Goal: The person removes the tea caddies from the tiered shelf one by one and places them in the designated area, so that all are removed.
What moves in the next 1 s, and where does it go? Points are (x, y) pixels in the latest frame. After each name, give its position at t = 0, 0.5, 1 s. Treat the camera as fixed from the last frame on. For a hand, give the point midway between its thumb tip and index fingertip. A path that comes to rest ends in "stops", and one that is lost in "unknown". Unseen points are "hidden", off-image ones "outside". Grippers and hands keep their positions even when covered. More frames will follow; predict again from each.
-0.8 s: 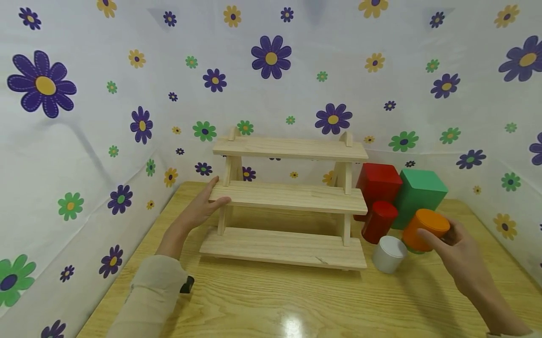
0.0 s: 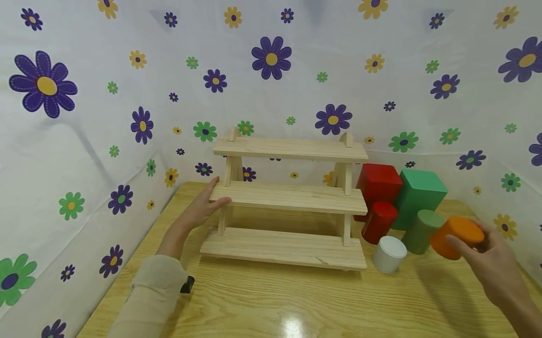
orange cylindrical tea caddy: (456, 238) (448, 245) (441, 253)
right hand: (446, 226) (440, 236) (430, 243)

